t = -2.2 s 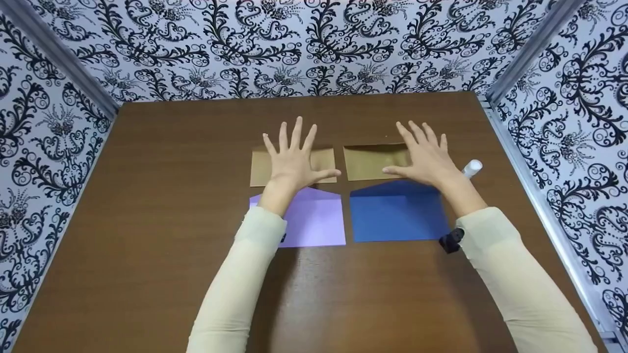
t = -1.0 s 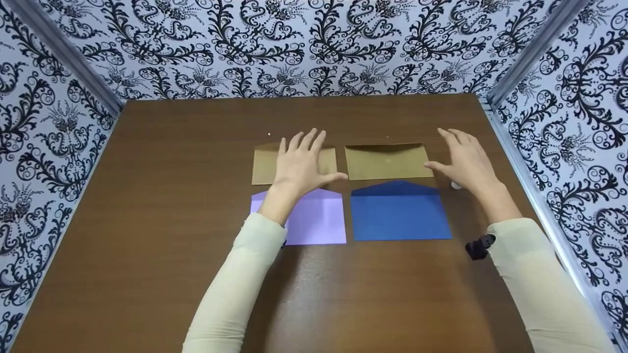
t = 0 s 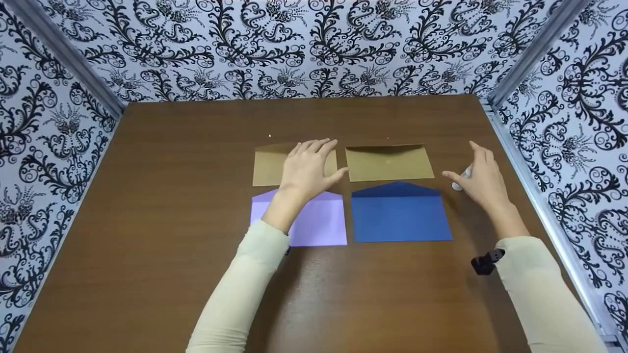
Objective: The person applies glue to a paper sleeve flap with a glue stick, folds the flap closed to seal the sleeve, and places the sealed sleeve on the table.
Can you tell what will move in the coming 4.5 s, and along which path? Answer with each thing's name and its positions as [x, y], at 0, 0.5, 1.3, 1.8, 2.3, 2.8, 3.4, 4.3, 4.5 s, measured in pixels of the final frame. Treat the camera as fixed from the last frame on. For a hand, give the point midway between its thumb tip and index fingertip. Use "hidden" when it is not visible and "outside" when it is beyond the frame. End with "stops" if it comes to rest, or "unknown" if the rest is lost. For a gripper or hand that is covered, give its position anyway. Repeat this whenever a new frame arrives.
white glue stick: [464, 176] [464, 176] [467, 176] [466, 174] [461, 167] [441, 161] [404, 174] [363, 206] [359, 214]
small translucent glue stick cap: [477, 167] [477, 167] [475, 168] [475, 166] [469, 157] [448, 149] [406, 161] [353, 198] [346, 205]
left hand: [343, 158] [341, 159] [337, 161] [334, 161] [335, 161] [342, 162] [346, 169] [353, 197] [354, 205]
right hand: [460, 159] [471, 164] [468, 181] [467, 179] [461, 170] [441, 165] [404, 180] [360, 213] [356, 219]

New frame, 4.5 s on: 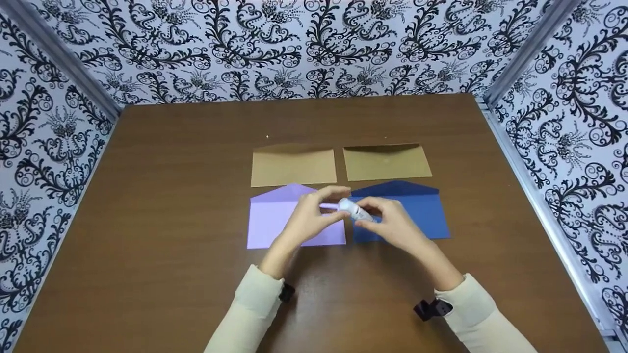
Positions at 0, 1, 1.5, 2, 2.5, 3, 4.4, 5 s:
white glue stick: [357, 212] [351, 222] [345, 218] [420, 199] [407, 204] [404, 206] [384, 203] [373, 207]
small translucent glue stick cap: [344, 204] [330, 217] [324, 212] [216, 190] [217, 204] [219, 213] stops
left hand: [352, 204] [340, 221] [332, 218] [224, 191] [222, 205] [220, 216] [302, 201] [342, 220]
right hand: [355, 218] [349, 226] [344, 223] [419, 203] [408, 210] [405, 211] [384, 209] [373, 212]

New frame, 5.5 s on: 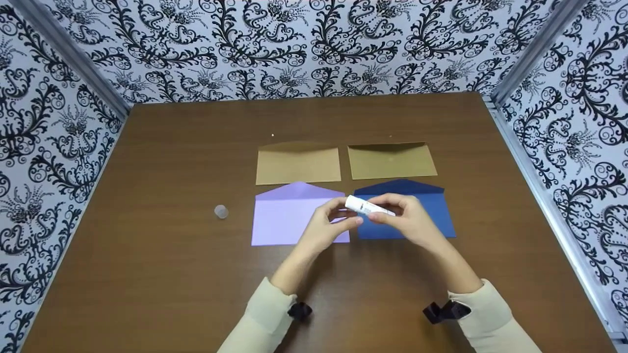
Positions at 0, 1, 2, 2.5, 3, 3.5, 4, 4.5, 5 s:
white glue stick: [369, 208] [356, 197] [350, 201] stops
left hand: [361, 214] [350, 196] stops

